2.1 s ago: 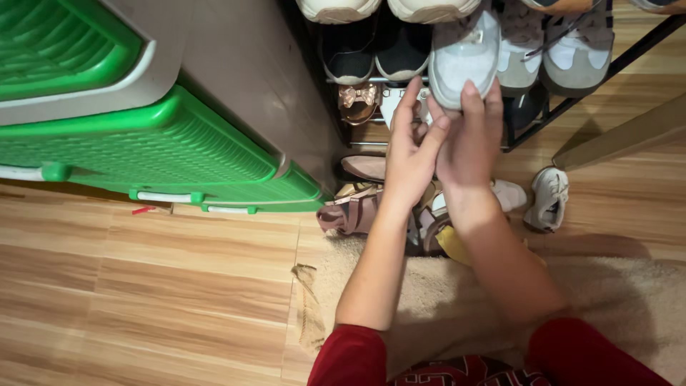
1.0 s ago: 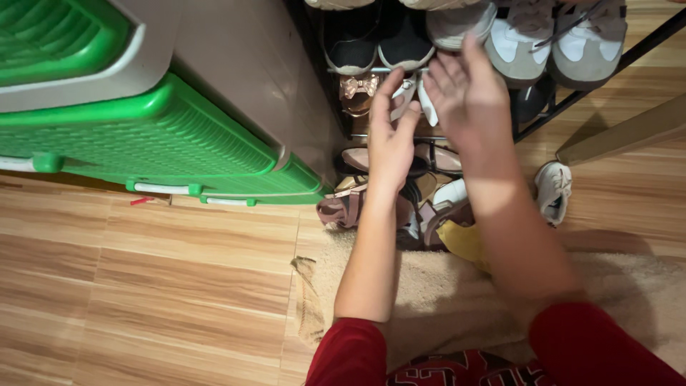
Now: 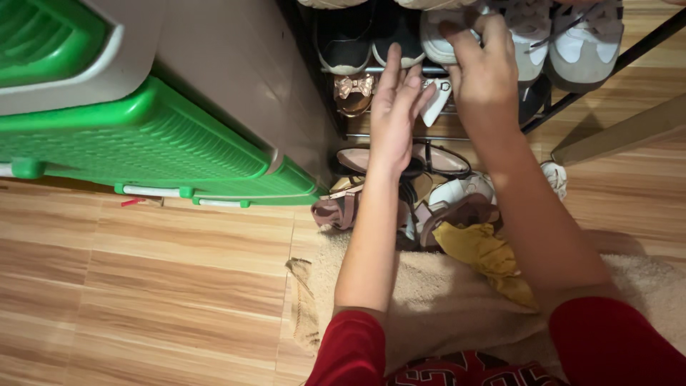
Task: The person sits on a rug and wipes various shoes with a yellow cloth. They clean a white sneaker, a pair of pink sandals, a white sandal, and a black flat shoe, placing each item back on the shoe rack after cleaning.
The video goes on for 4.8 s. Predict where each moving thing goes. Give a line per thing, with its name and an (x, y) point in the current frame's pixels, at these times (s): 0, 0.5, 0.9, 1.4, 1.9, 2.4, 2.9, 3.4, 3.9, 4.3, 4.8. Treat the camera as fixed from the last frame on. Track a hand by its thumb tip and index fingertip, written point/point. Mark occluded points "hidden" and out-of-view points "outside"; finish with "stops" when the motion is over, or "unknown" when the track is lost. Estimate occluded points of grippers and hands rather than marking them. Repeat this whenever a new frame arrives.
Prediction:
white sneaker with black star: (406, 225) (406, 225) (406, 225) (406, 225) (392, 259) (439, 239) (511, 245) (490, 228) (477, 216) (472, 216) (458, 213)
yellow cloth: (485, 255) (485, 255) (485, 255) (485, 255) (485, 255) (485, 255) (485, 255) (485, 255) (516, 283) (540, 229) (468, 219)
dusty pink strappy sandal: (341, 211) (341, 211) (341, 211) (341, 211) (343, 230) (346, 225) (389, 248) stops
left hand: (414, 78)/(397, 47) (383, 149)/(388, 120) (392, 209)/(406, 194) (410, 207)/(413, 197) (414, 195)/(408, 184) (398, 201)/(399, 183) (487, 242)/(466, 191) (469, 236)/(443, 187) (443, 208)/(452, 191) (441, 197)/(447, 185) (437, 193)/(426, 175)
right hand: (457, 65)/(449, 31) (488, 132)/(499, 109) (452, 210)/(445, 200) (408, 260)/(418, 228) (410, 242)/(416, 205) (485, 209)/(486, 181) (538, 208)/(532, 184) (517, 216)/(527, 190) (489, 258)/(479, 232) (553, 217)/(546, 186) (469, 231)/(458, 211)

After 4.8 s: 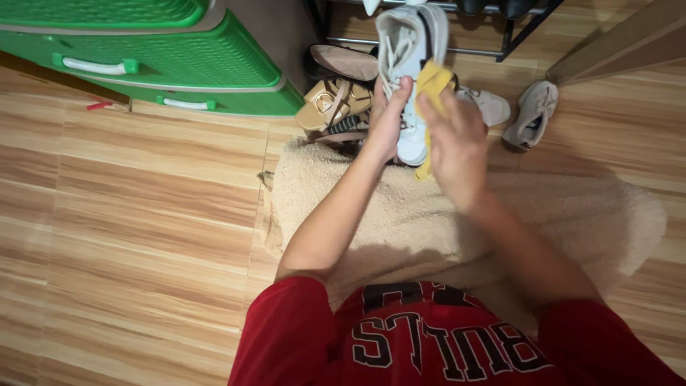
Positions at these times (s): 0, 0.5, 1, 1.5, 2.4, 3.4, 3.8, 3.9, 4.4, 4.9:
white sneaker with black star: (412, 81) (406, 70) (406, 71) (401, 71) (433, 95) (443, 104) (441, 105) (438, 106) (428, 97) (435, 110)
yellow cloth: (431, 102) (421, 113) (420, 112) (418, 122) (456, 94) (489, 95) (487, 95) (480, 94) (429, 110) (430, 95)
left hand: (406, 80)/(399, 63) (399, 72)/(393, 60) (399, 68)/(392, 58) (387, 65)/(389, 56) (419, 89)/(431, 81) (427, 97)/(444, 98) (425, 89)/(417, 85) (437, 100)/(416, 83) (408, 86)/(422, 77) (420, 97)/(432, 78)
right hand: (434, 122)/(423, 95) (424, 133)/(404, 111) (424, 126)/(403, 109) (421, 138)/(402, 126) (460, 109)/(454, 88) (501, 84)/(515, 42) (486, 87)/(516, 50) (479, 89)/(501, 54) (444, 125)/(426, 103) (444, 112)/(425, 100)

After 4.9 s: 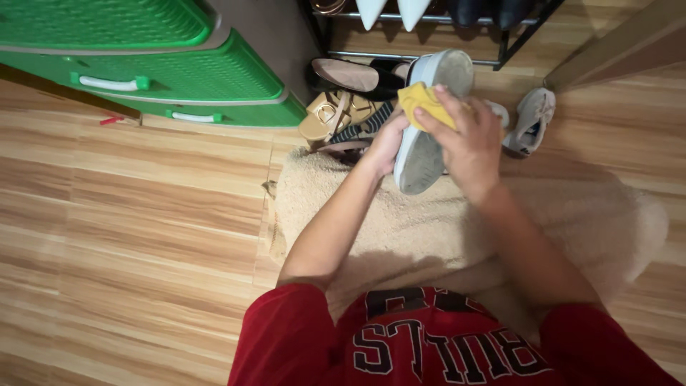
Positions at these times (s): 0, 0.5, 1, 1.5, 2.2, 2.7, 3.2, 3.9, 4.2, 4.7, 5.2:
white sneaker with black star: (431, 121) (436, 126) (425, 113) (409, 99) (394, 92) (407, 96) (423, 99) (437, 126) (433, 120) (430, 121) (413, 99)
yellow cloth: (424, 107) (487, 72) (447, 92) (450, 96) (401, 135) (444, 136) (410, 126) (475, 77) (432, 120) (448, 82) (429, 164)
left hand: (416, 110)/(428, 91) (423, 105)/(442, 107) (403, 95)/(424, 90) (385, 82)/(418, 82) (371, 81)/(398, 78) (389, 87)/(399, 77) (393, 89)/(421, 100) (417, 101)/(426, 100) (411, 101)/(424, 94) (416, 100)/(426, 97) (383, 86)/(420, 91)
right hand: (439, 124)/(420, 112) (495, 89)/(481, 64) (463, 110)/(443, 90) (464, 110)/(444, 89) (412, 159)/(394, 147) (447, 123)/(445, 101) (427, 148)/(407, 133) (485, 97)/(473, 78) (435, 135)/(421, 119) (456, 116)/(442, 90) (441, 150)/(420, 141)

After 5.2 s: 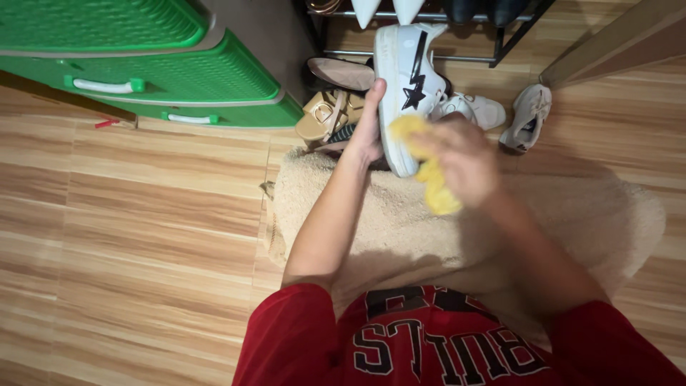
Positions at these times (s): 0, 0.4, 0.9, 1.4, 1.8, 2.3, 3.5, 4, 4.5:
white sneaker with black star: (407, 94) (401, 97) (364, 83) (364, 71) (400, 63) outside outside outside outside
yellow cloth: (424, 159) (411, 135) (420, 164) (426, 163) (432, 160) stops
left hand: (377, 82)/(415, 87) (367, 78)/(407, 80) (325, 70)/(358, 56) (321, 64)/(359, 47) (354, 42)/(402, 28) outside outside outside outside
right hand: (436, 144)/(415, 135) (412, 151)/(390, 137) (439, 166)/(408, 160) (418, 153)/(412, 134) (448, 153)/(464, 85) (516, 80)/(558, 14) outside outside outside

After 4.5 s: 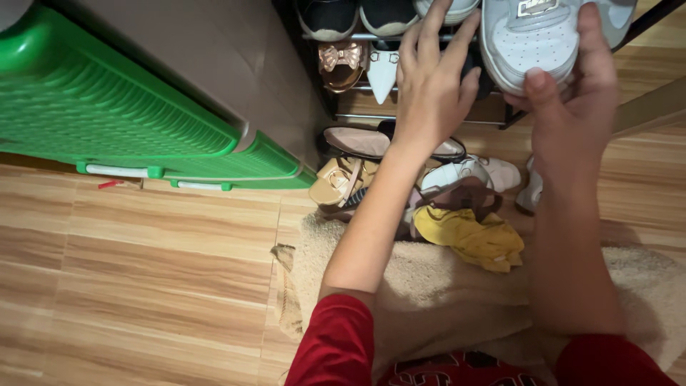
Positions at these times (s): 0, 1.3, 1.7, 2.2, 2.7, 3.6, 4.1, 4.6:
white sneaker with black star: (448, 10) hidden outside outside outside (426, 132) (407, 145) (379, 156)
white sneaker with black star: (533, 24) (444, 97) (360, 105) (355, 117) (353, 118) (360, 150) (353, 162) (320, 175)
left hand: (473, 74)/(475, 14) (435, 194)/(410, 147) (367, 180)/(349, 147) (358, 185)/(336, 148) (357, 185)/(337, 149) (360, 217)/(369, 162) (313, 195)/(353, 160) (287, 194)/(317, 149)
right hand: (533, 70)/(582, 14) (470, 206)/(493, 150) (430, 83)/(439, 54) outside/(443, 1) (462, 13)/(442, 31) (446, 209)/(429, 202) (436, 209)/(421, 209) (427, 222)/(410, 223)

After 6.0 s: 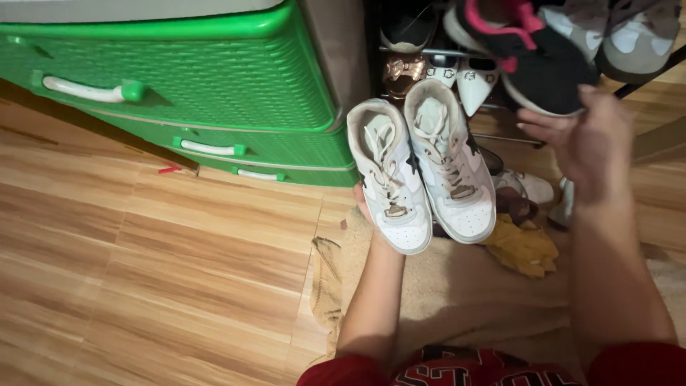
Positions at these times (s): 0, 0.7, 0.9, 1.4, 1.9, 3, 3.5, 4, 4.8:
white sneaker with black star: (450, 161) (454, 160) (451, 161) (435, 157) (450, 156) (449, 156) (451, 158) (453, 156) (525, 83)
white sneaker with black star: (389, 176) (396, 170) (389, 172) (389, 174) (393, 171) (393, 174) (394, 175) (395, 175) (438, 116)
black and pink sneaker: (525, 56) (498, 128) (475, 126) (463, 131) (462, 62) (401, 11) (404, 11) stops
left hand: (356, 186)/(384, 152) (362, 179)/(392, 146) (360, 179)/(391, 140) (360, 186)/(392, 141) (360, 183)/(394, 152) (356, 187)/(390, 151) (358, 188)/(392, 153) (360, 187)/(395, 154) (398, 122)/(454, 95)
right hand: (589, 86)/(556, 74) (582, 39)/(555, 63) (543, 33)/(518, 37) (445, 226)/(482, 178) (469, 131)/(491, 94) (406, 14)/outside unknown

